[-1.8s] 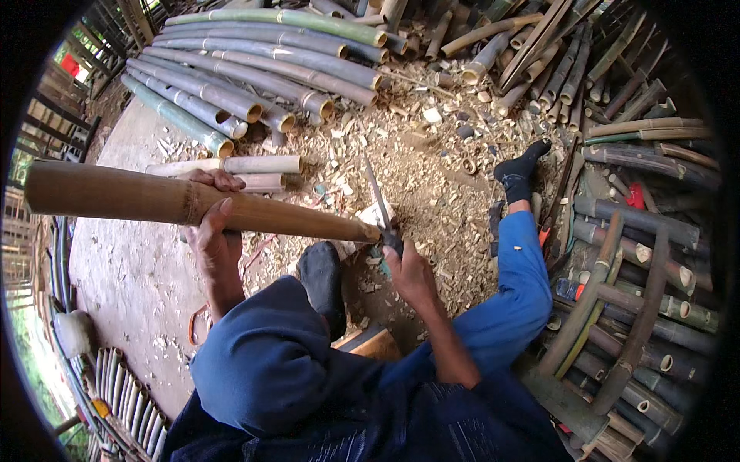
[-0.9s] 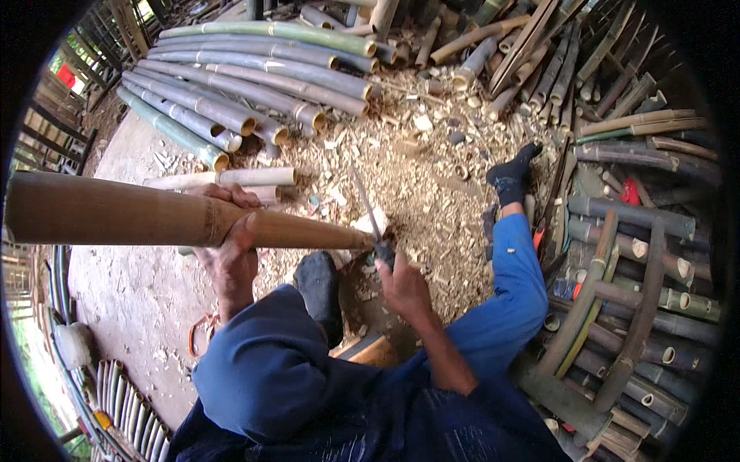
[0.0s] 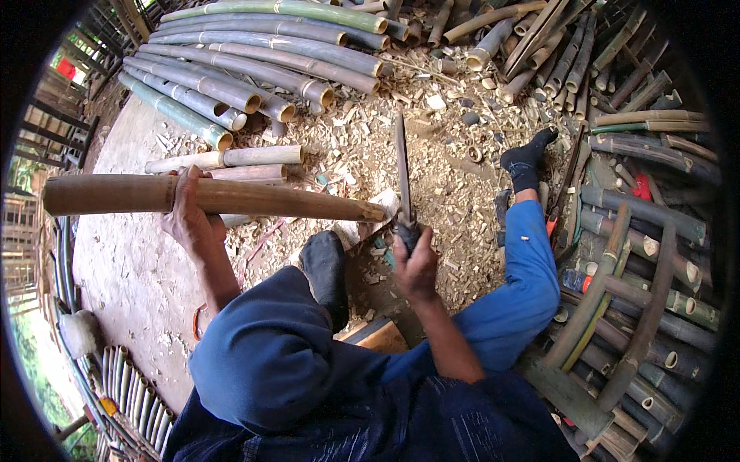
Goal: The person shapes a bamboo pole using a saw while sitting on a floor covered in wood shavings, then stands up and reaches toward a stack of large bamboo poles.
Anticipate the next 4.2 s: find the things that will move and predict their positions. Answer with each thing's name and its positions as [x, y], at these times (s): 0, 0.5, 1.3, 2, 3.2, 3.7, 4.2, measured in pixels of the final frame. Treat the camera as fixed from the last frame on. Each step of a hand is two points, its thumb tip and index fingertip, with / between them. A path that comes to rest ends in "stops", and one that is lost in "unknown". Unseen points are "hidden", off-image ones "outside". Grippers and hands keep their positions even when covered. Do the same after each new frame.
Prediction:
machete with dark handle: [406, 194] [389, 214] [399, 180] [381, 202] [390, 219] [393, 216] [386, 204]
tan bamboo pole: [214, 196] [217, 185] [213, 175] [216, 169] [216, 186] [223, 190] [213, 194]
left hand: [195, 173]/[181, 172] [201, 172]/[186, 154] [180, 161]/[184, 149] [199, 146]/[189, 142] [194, 152]/[182, 160] [180, 166]/[171, 162] [180, 169]/[167, 174]
right hand: [394, 235]/[406, 230] [391, 246]/[406, 243] [389, 228]/[404, 219] [385, 240]/[399, 238] [393, 242]/[405, 242] [394, 247]/[408, 249] [389, 244]/[404, 244]

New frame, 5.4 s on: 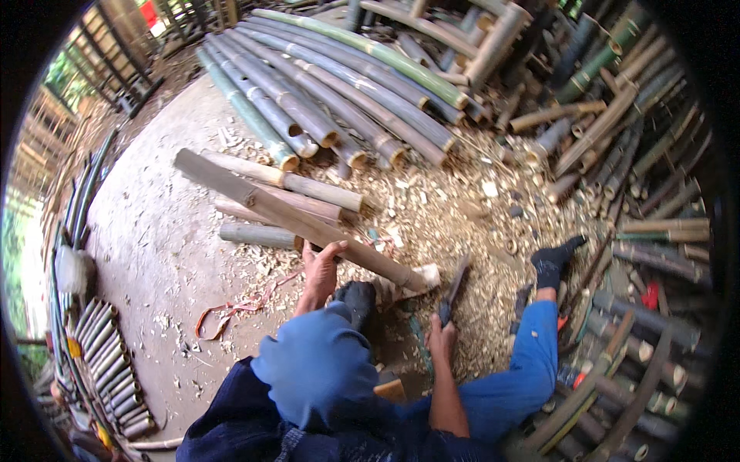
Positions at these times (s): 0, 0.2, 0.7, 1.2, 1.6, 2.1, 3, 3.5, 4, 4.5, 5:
machete with dark handle: [453, 291] [456, 293] [458, 292] [456, 286] [457, 292] [457, 294] [440, 289] [440, 289] [433, 294] [453, 289] [462, 287]
tan bamboo pole: [295, 221] [286, 215] [269, 166] stops
purplish-brown bamboo pole: [295, 202] [295, 202] [295, 202] [295, 202] [295, 202] [269, 194] [320, 120] [380, 103] [363, 103] stops
notched gray-tan bamboo pole: [286, 181] [286, 181] [286, 181] [286, 181] [286, 181] [286, 181] [286, 181] [286, 181] [262, 188] [262, 201] [300, 222]
left hand: [338, 241]/[321, 225] [319, 220]/[300, 216] [293, 189]/[280, 184] [339, 318]/[333, 297] [297, 228]/[296, 226] [313, 205]/[284, 194] [400, 242]/[378, 209] [348, 219]/[341, 205] [248, 178]/[242, 187] [243, 174]/[245, 178] [273, 187]/[275, 190]
right hand: [434, 313]/[433, 322] [436, 316]/[438, 323] [436, 317]/[437, 329] [435, 312]/[439, 321] [436, 316]/[436, 325] [435, 318]/[438, 328] [392, 212]/[400, 185] [418, 125]/[432, 103] [419, 327]/[438, 322] [438, 328]/[448, 320] [447, 313]/[447, 313]

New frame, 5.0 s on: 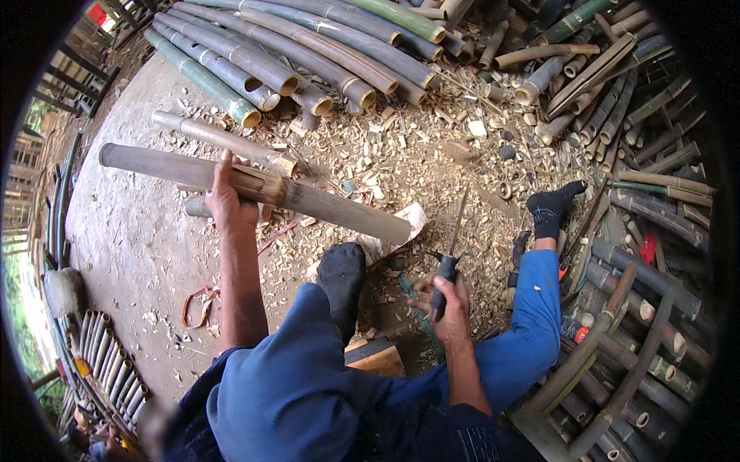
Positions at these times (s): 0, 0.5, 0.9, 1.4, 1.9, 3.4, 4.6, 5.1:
machete with dark handle: [453, 245] [423, 217] [417, 216] [429, 203] [434, 205] [416, 227] [454, 228] [417, 230]
notched gray-tan bamboo pole: [260, 187] [255, 191] [258, 174] [263, 167] [265, 166] [275, 149] [273, 159] [273, 167]
left hand: [224, 154]/[229, 156] [227, 162]/[225, 163] [242, 152]/[234, 145] [247, 150]/[240, 138] [250, 130]/[231, 137] [277, 121]/[262, 114] [267, 126]/[250, 120] [253, 145]/[241, 120]
right hand: [438, 272]/[439, 270] [416, 267]/[431, 257] [413, 258]/[426, 257] [417, 253]/[434, 248] [419, 259]/[435, 256] [408, 267]/[426, 268] [416, 263]/[431, 258] [411, 269]/[425, 267]

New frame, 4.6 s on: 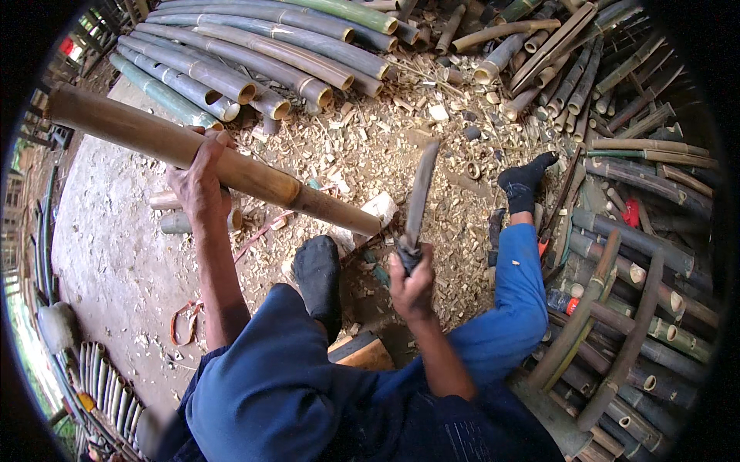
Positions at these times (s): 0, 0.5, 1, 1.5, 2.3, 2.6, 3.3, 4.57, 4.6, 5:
machete with dark handle: [416, 211] [383, 220] [382, 220] [387, 214] [382, 219] [408, 197] [281, 161] [377, 212] [373, 209] [375, 201]
notched gray-tan bamboo pole: [229, 167] [227, 175] [217, 177] [225, 178] [217, 191] [206, 125] [211, 159] [229, 192] [232, 194] [230, 216]
left hand: [220, 137]/[206, 133] [208, 156]/[196, 135] [200, 145]/[183, 140] [174, 147]/[172, 135] [185, 173]/[170, 147] [169, 105]/[144, 79] [136, 153]/[119, 132] [154, 205]/[126, 161] [153, 211]/[123, 164] [152, 265]/[116, 193]
right hand: [386, 253]/[401, 246] [384, 260]/[399, 257] [385, 249]/[400, 244] [387, 257]/[401, 252] [382, 253]/[398, 252] [396, 250]/[407, 249] [303, 225]/[326, 195] [372, 228]/[392, 218] [364, 229]/[384, 221] [370, 216]/[389, 209]

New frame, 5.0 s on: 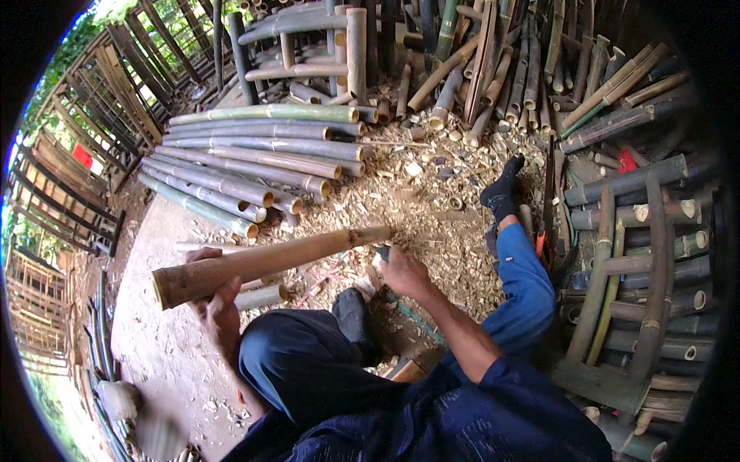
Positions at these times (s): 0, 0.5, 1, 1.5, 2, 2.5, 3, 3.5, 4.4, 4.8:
machete with dark handle: [382, 251] [428, 268] [428, 272] [420, 288] [421, 271] [417, 256] [411, 268] [384, 244] [382, 256] [384, 261]
notched gray-tan bamboo pole: [273, 259] [289, 281] [310, 279] [302, 290] [309, 276] [200, 209] [256, 259] [258, 264] [257, 256] [260, 250]
left hand: [232, 284]/[208, 252] [220, 315]/[225, 318] [303, 292]/[293, 288] [304, 291]/[294, 283] [299, 285]/[294, 275] [198, 189]/[200, 181] [235, 245]/[237, 246] [247, 257]/[238, 244] [257, 241]/[244, 240] [261, 234]/[247, 234]
right hand: [380, 262]/[395, 254] [428, 298]/[442, 294] [425, 300]/[447, 289] [416, 299]/[438, 286] [416, 299]/[432, 287] [413, 292]/[415, 289] [415, 298]/[425, 291] [391, 279]/[401, 267] [396, 283]/[406, 276] [394, 286]/[407, 281]

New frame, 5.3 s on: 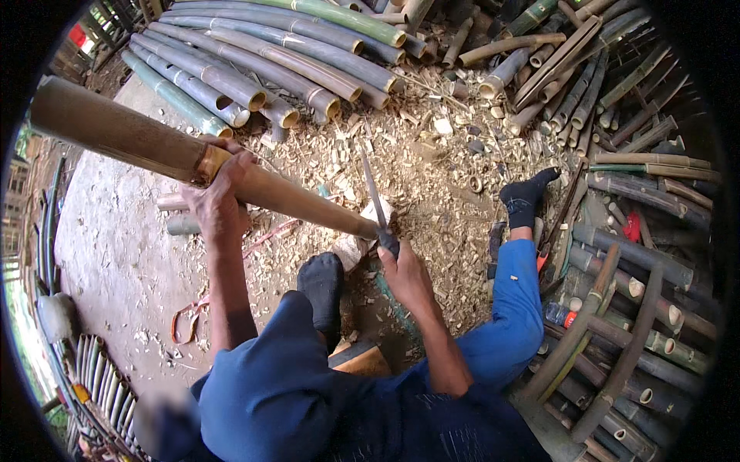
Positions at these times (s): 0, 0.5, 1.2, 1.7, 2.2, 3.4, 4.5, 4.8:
machete with dark handle: [377, 206] [378, 217] [403, 170] [410, 165] [374, 192] [407, 223] [387, 220] [408, 173]
left hand: [240, 152]/[220, 137] [237, 135]/[218, 140] [250, 155]/[227, 139] [260, 174]/[240, 138] [254, 148]/[234, 144] [247, 155]/[224, 130] [228, 146]/[207, 134] [228, 169]/[208, 140]
right hand: [383, 247]/[396, 244] [389, 254]/[402, 254] [400, 238]/[410, 240] [404, 241]/[412, 239] [385, 247]/[396, 249] [397, 256]/[407, 251] [390, 264]/[400, 268] [398, 246]/[406, 243]

